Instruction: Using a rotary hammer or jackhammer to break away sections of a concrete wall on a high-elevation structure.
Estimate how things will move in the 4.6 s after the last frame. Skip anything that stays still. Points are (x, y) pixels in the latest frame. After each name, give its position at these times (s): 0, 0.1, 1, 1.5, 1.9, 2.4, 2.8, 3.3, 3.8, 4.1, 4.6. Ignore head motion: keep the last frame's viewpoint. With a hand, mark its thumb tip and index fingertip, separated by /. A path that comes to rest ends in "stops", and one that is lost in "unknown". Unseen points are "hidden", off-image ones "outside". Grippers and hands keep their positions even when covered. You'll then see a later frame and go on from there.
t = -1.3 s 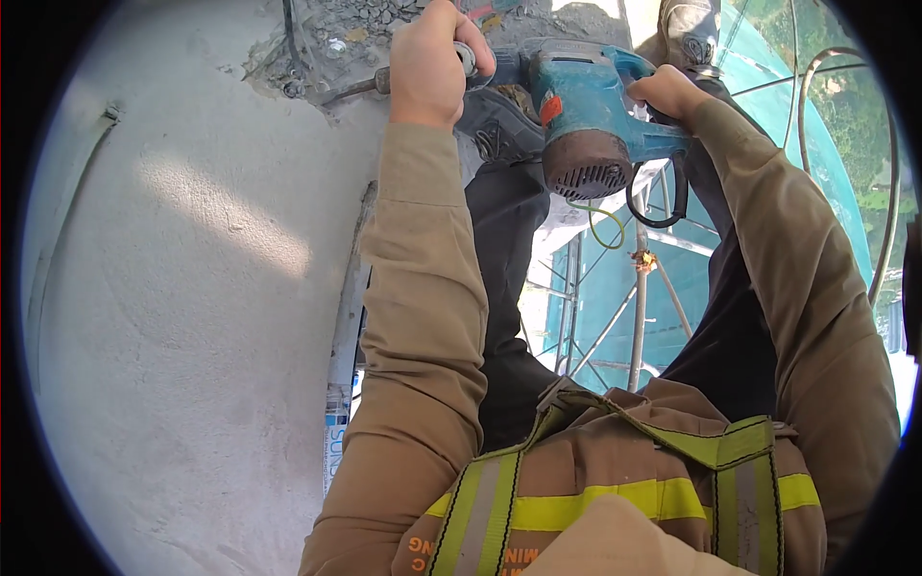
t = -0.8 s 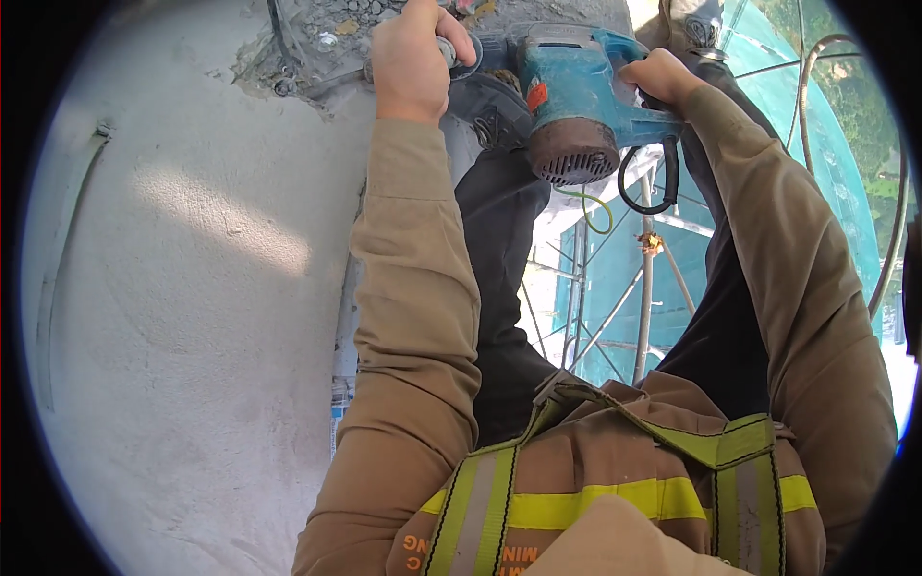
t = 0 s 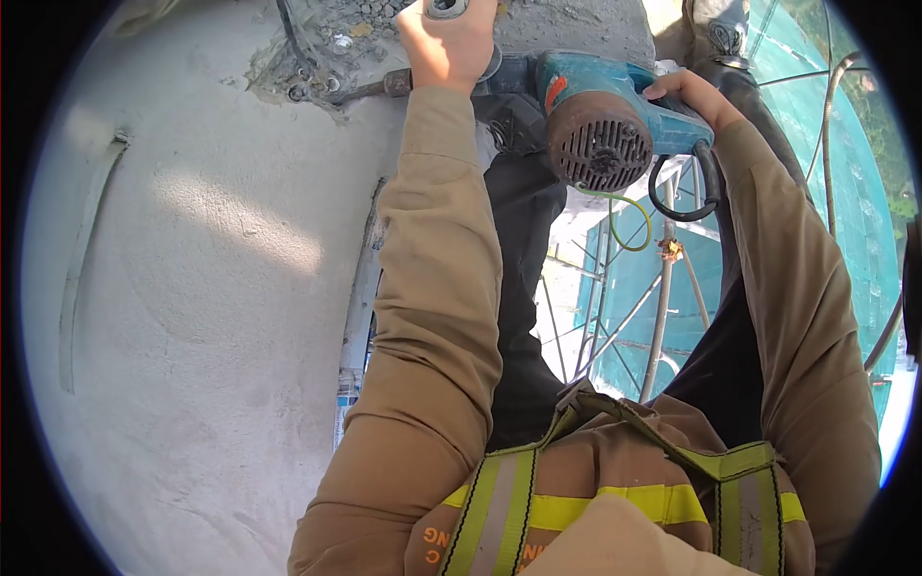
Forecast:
teal rotary hammer with chisel bit: (588, 81) (587, 70) (582, 82) (576, 99) (564, 119) (556, 132) (553, 133) (554, 125) stops
left hand: outside/(483, 14) outside/(483, 11) outside/(467, 22) (480, 9)/(466, 40) (484, 33)/(476, 63) (476, 64)/(471, 83) (482, 64)/(471, 84) (470, 51)/(469, 70) (485, 65)/(470, 83) (487, 79)/(473, 93) (491, 103)/(473, 112)
right hand: (652, 89)/(643, 94) (650, 84)/(643, 89) (644, 96)/(645, 103) (635, 107)/(636, 116) (617, 124)/(623, 133) (608, 129)/(615, 132) (594, 134)/(599, 142) (609, 127)/(613, 133) (608, 123)/(613, 124) stops

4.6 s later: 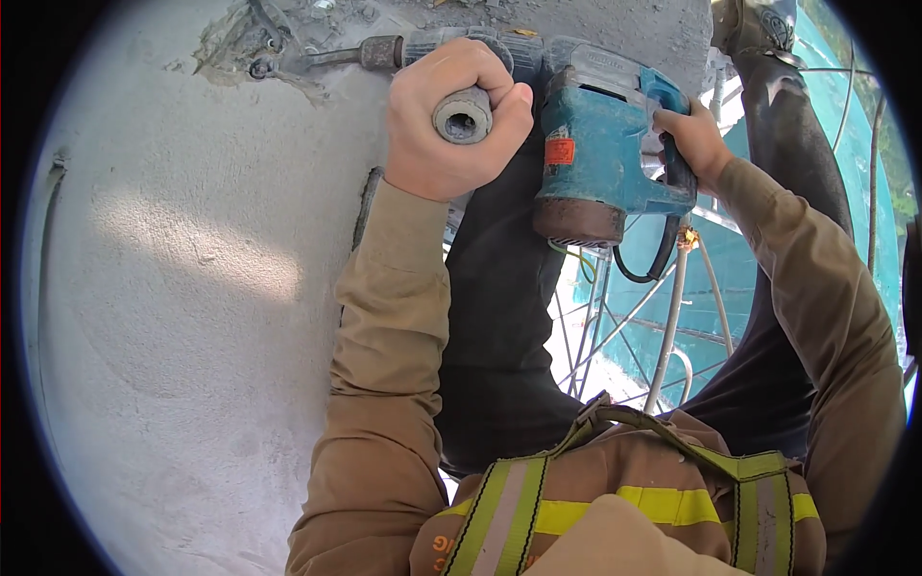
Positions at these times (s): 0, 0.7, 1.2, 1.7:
teal rotary hammer with chisel bit: (594, 124) (597, 124) (605, 120) (616, 108)
left hand: (520, 91)/(494, 103) (523, 95)/(500, 106) (526, 99)/(504, 112) (508, 60)/(482, 74)
right hand: (651, 119)/(660, 117) (658, 117)/(667, 116) (667, 113)/(673, 108) (682, 97)/(683, 89)

